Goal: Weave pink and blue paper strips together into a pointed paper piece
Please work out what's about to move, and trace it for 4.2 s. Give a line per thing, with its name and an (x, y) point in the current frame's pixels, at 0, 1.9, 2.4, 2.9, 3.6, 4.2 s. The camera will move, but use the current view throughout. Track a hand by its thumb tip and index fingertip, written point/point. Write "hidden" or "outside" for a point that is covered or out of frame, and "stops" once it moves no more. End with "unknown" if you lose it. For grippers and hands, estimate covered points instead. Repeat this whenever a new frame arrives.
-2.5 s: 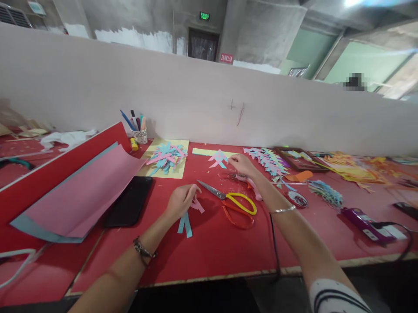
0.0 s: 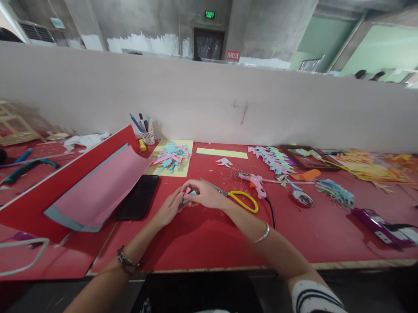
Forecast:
scissors with yellow and red handles: (231, 196) (226, 196) (227, 197) (201, 172) stops
large pink paper sheet: (101, 189) hidden hidden hidden (204, 225) (204, 223)
right hand: (183, 197)/(183, 194) (220, 204)/(214, 192) (233, 208)/(227, 200) (203, 179)/(201, 174) (204, 259)/(200, 253) (204, 247)/(205, 254)

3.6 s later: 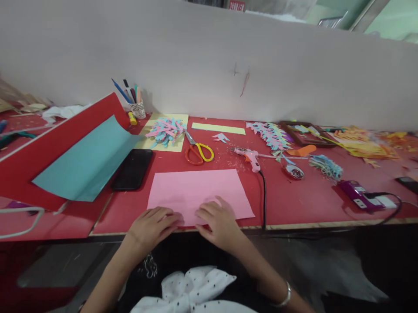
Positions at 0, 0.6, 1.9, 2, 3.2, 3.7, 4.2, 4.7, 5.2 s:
large pink paper sheet: (199, 196) (197, 194) (198, 193) (198, 192) (202, 201) (228, 197) (196, 170) (212, 251) (194, 216)
left hand: (174, 222)/(179, 219) (169, 218)/(167, 222) (193, 220)/(201, 208) (193, 214)/(200, 204) (196, 188)/(188, 196) (129, 165)/(125, 178) (106, 148)/(121, 136) (163, 158)/(156, 131) (164, 173)/(152, 179)
right hand: (198, 222)/(194, 218) (198, 214)/(200, 219) (207, 209)/(205, 211) (208, 206)/(205, 208) (205, 191)/(208, 198) (242, 177)/(243, 187) (238, 168)/(227, 175) (202, 174)/(198, 180) (252, 165)/(254, 163)

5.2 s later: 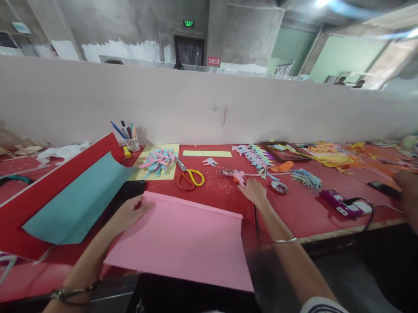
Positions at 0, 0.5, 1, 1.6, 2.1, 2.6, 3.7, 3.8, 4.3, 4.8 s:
large pink paper sheet: (185, 239) (189, 244) (194, 247) (193, 258) (181, 253) (188, 249) (186, 247) (188, 244) (188, 243) (199, 238)
pink hot glue gun: (238, 177) (240, 167) (239, 171) stops
left hand: (157, 201)/(145, 209) (158, 212)/(146, 222) (158, 207)/(145, 222) (176, 207)/(173, 218) (177, 194)/(177, 200) (181, 184)/(178, 195) (184, 179)/(178, 193) (184, 181)/(176, 195) (183, 185)/(176, 200) (165, 203)/(161, 210)
right hand: (240, 184)/(242, 182) (247, 176)/(245, 175) (246, 173)/(245, 174) (184, 202)/(188, 204) (185, 194)/(191, 200) (186, 183)/(190, 190) (189, 183)/(195, 191) (190, 181)/(196, 190) (187, 186)/(192, 194) (190, 200)/(192, 204)

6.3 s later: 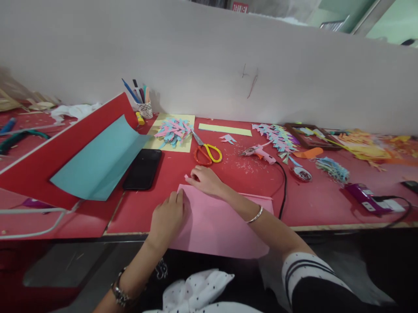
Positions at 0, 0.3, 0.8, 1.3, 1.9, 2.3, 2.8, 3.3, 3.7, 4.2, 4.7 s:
large pink paper sheet: (219, 222) (220, 221) (220, 222) (211, 214) (211, 214) (211, 213) (211, 213) (210, 214) (209, 217) (207, 216) (205, 218)
long narrow pink paper strip: (225, 190) (226, 191) (225, 191) (206, 185) (209, 184) (207, 184) (210, 184) (210, 181) (209, 183) (211, 181) (211, 175)
left hand: (182, 200)/(180, 191) (182, 200)/(180, 192) (182, 201)/(180, 191) (185, 205)/(186, 194) (185, 206)/(186, 193) (187, 205)/(187, 193) (186, 206)/(186, 193) (186, 206)/(185, 194) (180, 207)/(182, 194) (176, 206)/(178, 194) (172, 207)/(176, 194)
right hand: (186, 180)/(193, 181) (191, 185)/(194, 187) (195, 185)/(202, 185) (186, 188)/(186, 187) (187, 184)/(193, 184) (193, 185)/(197, 186) (200, 185)/(205, 186) (204, 182)/(210, 181) (205, 184)/(208, 185) (210, 184)/(214, 183) (212, 178)/(215, 181)

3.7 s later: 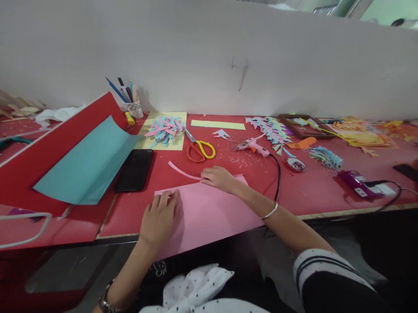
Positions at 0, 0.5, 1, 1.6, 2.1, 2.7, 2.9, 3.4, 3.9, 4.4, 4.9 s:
large pink paper sheet: (204, 213) (201, 213) (200, 214) (197, 214) (194, 215) (192, 216) (192, 215) (191, 216) (191, 216) (185, 220) (183, 227)
long narrow pink paper strip: (203, 180) (204, 178) (204, 172) (204, 173) (204, 177) (203, 173) (203, 170) (207, 169) (207, 170) (207, 166) (224, 132)
left hand: (174, 205)/(176, 192) (170, 205)/(171, 192) (166, 206)/(170, 193) (163, 206)/(167, 193) (159, 206)/(165, 194) (156, 206)/(160, 193) (156, 206)/(160, 194) (155, 205)/(160, 194) (155, 206)/(160, 194) (150, 209)/(155, 196) (148, 212)/(153, 196)
right hand: (199, 181)/(203, 181) (203, 180)/(208, 179) (205, 175)/(209, 177) (210, 175)/(214, 178) (214, 178)/(218, 181) (217, 179)/(221, 182) (217, 178)/(223, 181) (220, 179)/(227, 182) (222, 175)/(228, 180) (225, 172)/(228, 176) (240, 144)/(233, 149)

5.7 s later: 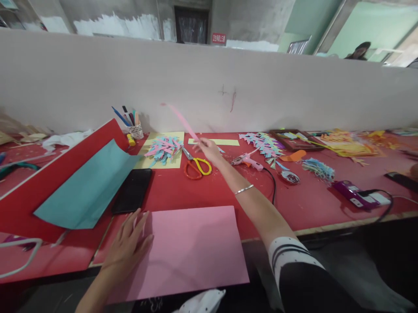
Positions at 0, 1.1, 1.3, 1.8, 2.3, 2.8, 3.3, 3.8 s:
large pink paper sheet: (183, 248) (192, 238) (196, 224) (196, 199) (200, 208) stops
long narrow pink paper strip: (184, 122) (186, 162) stops
left hand: (144, 234)/(147, 213) (157, 199)/(150, 173) (168, 183)/(160, 157) (191, 226)/(206, 212) (189, 233)/(198, 225) (188, 221)/(188, 223) (187, 218)/(185, 221) (172, 219)/(168, 226)
right hand: (197, 143)/(193, 145) (192, 209)/(191, 208) (201, 195)/(203, 199) (221, 215)/(222, 218) (210, 235)/(206, 231) (209, 219)/(213, 222) (211, 215)/(215, 219) (211, 215)/(215, 221)

